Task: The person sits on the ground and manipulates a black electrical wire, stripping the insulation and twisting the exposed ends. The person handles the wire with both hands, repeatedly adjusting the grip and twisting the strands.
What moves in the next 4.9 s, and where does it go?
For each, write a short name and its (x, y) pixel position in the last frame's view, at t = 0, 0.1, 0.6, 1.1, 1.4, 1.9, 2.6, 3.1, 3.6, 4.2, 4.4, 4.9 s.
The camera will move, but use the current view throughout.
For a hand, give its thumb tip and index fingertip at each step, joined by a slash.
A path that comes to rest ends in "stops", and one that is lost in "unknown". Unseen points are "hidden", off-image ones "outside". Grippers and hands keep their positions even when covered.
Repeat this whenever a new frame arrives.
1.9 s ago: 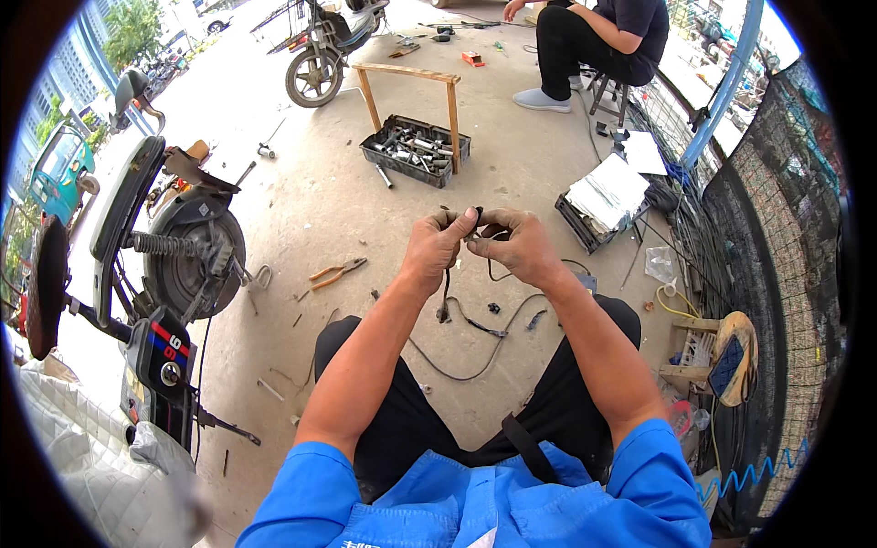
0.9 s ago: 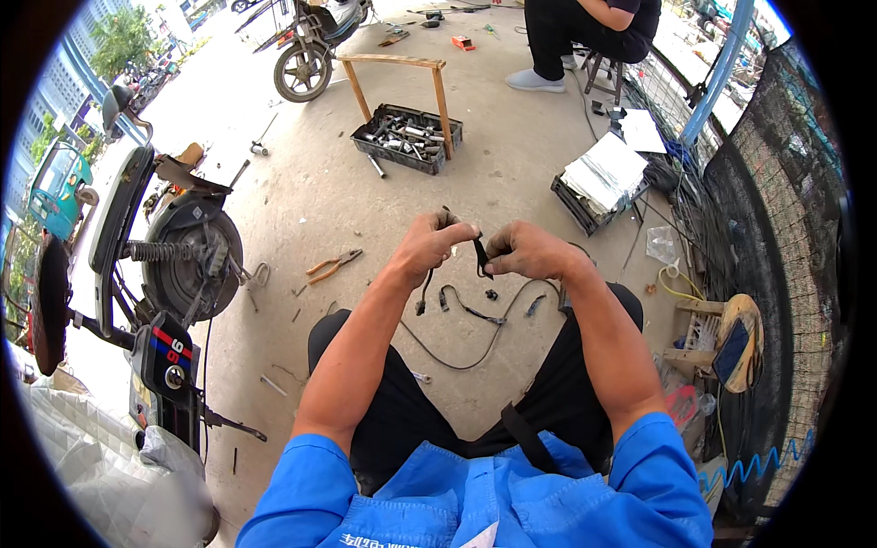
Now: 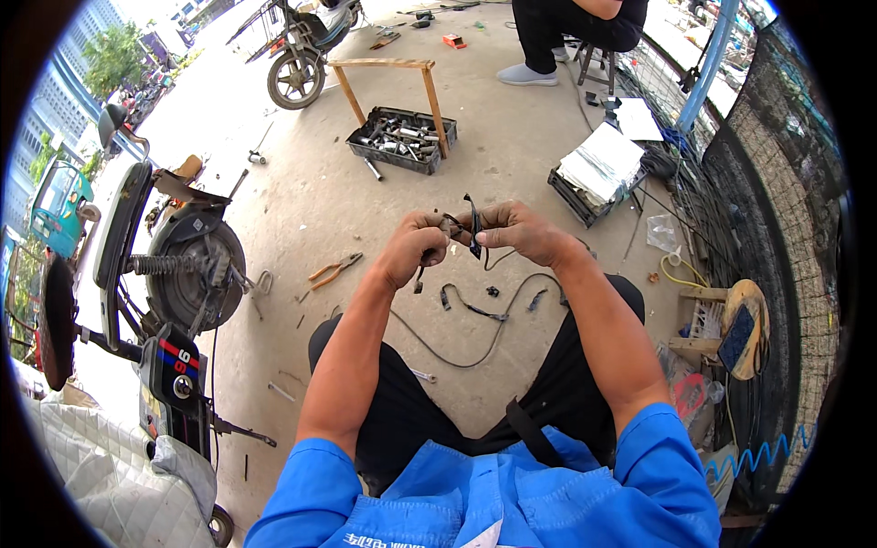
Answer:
left hand: (442, 241)/(455, 244) (443, 241)/(453, 245) (447, 247)/(438, 247) (437, 216)/(436, 200) (431, 214)/(439, 206) (443, 216)/(440, 210) (447, 223)/(444, 220) (457, 232)/(455, 227) (451, 223)/(445, 215) (451, 226)/(450, 220) stops
right hand: (478, 239)/(458, 226) (479, 243)/(462, 233) (465, 237)/(459, 233) (472, 225)/(463, 219) (477, 216)/(467, 214) (480, 214)/(470, 211) (485, 208)/(470, 202) (487, 190)/(475, 199) (475, 209)/(462, 212) (478, 197)/(472, 205) (477, 205)/(473, 210) (473, 213)/(468, 221)

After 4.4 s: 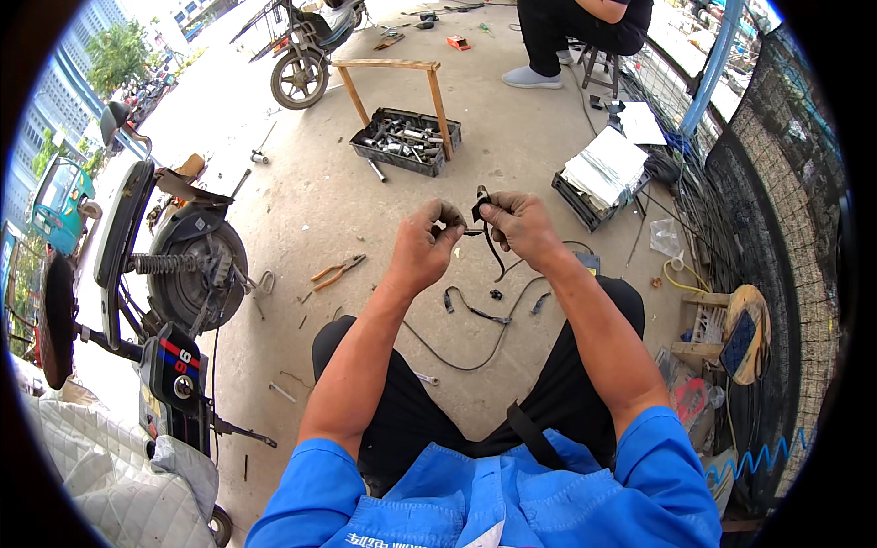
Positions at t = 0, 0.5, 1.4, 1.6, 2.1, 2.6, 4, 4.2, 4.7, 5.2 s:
black electrical wire with connector: (477, 232) (475, 233) (476, 230) (475, 230) (476, 228) (470, 222) (472, 224) (466, 221) (457, 226) (457, 219)
left hand: (459, 229)/(459, 222) (459, 230)/(458, 222) (462, 226)/(457, 221) (463, 226)/(457, 222) (463, 226)/(458, 223) (461, 223)/(455, 221) (462, 224)/(456, 221) (461, 220)/(456, 217) (448, 212)/(445, 208) (447, 210)/(443, 204)
right hand: (482, 208)/(478, 213) (478, 217)/(473, 225) (482, 217)/(482, 228) (482, 219)/(479, 228) (482, 220)/(478, 228) (480, 215)/(472, 219) (478, 207)/(476, 207) (474, 219)/(472, 216) (466, 252)/(461, 240) (478, 216)/(471, 230)

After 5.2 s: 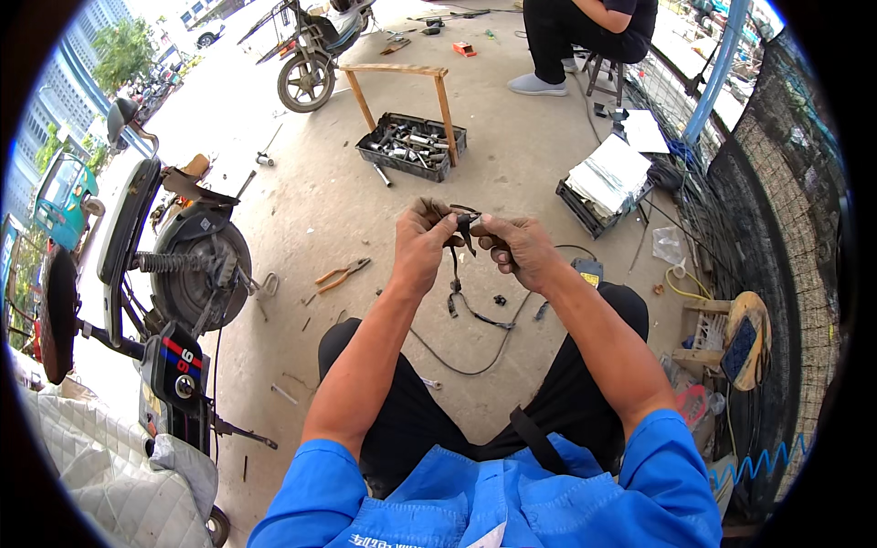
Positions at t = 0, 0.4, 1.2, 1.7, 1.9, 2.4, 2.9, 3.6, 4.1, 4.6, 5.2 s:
left hand: (455, 215)/(451, 210) (465, 223)/(459, 216) (461, 227)/(454, 220) (465, 232)/(456, 216) (462, 231)/(453, 216) (460, 230)/(452, 215) (460, 233)/(457, 217) (457, 233)/(457, 217) (457, 237)/(458, 220) (453, 231)/(447, 212) (458, 230)/(454, 221)
right hand: (486, 222)/(479, 235) (482, 220)/(481, 229) (479, 227)/(478, 230) (485, 230)/(487, 225) (482, 236)/(486, 235) (479, 245)/(489, 247) (479, 248)/(489, 248) (472, 255)/(484, 257) (485, 250)/(495, 250) (485, 250)/(494, 251) (477, 238)/(480, 238)

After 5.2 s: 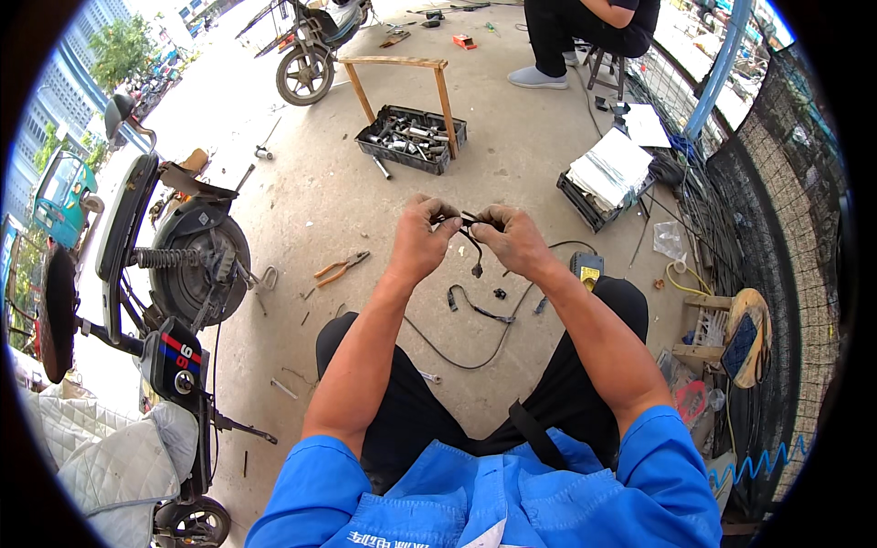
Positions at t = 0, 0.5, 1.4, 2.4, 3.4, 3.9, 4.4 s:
black electrical wire with connector: (467, 223) (467, 224) (486, 229) (484, 220) (478, 226) (487, 224) (484, 230)
left hand: (457, 223)/(453, 214) (461, 221)/(455, 216) (477, 239)/(474, 231) (473, 245)/(481, 217) (470, 219)/(472, 223) (477, 241)/(480, 222) (478, 231)/(476, 233)
right hand: (476, 231)/(479, 231) (480, 228)/(482, 234) (487, 211)/(488, 228) (493, 204)/(491, 221) (486, 221)/(488, 224) (496, 212)/(492, 216) (488, 225)/(488, 227)

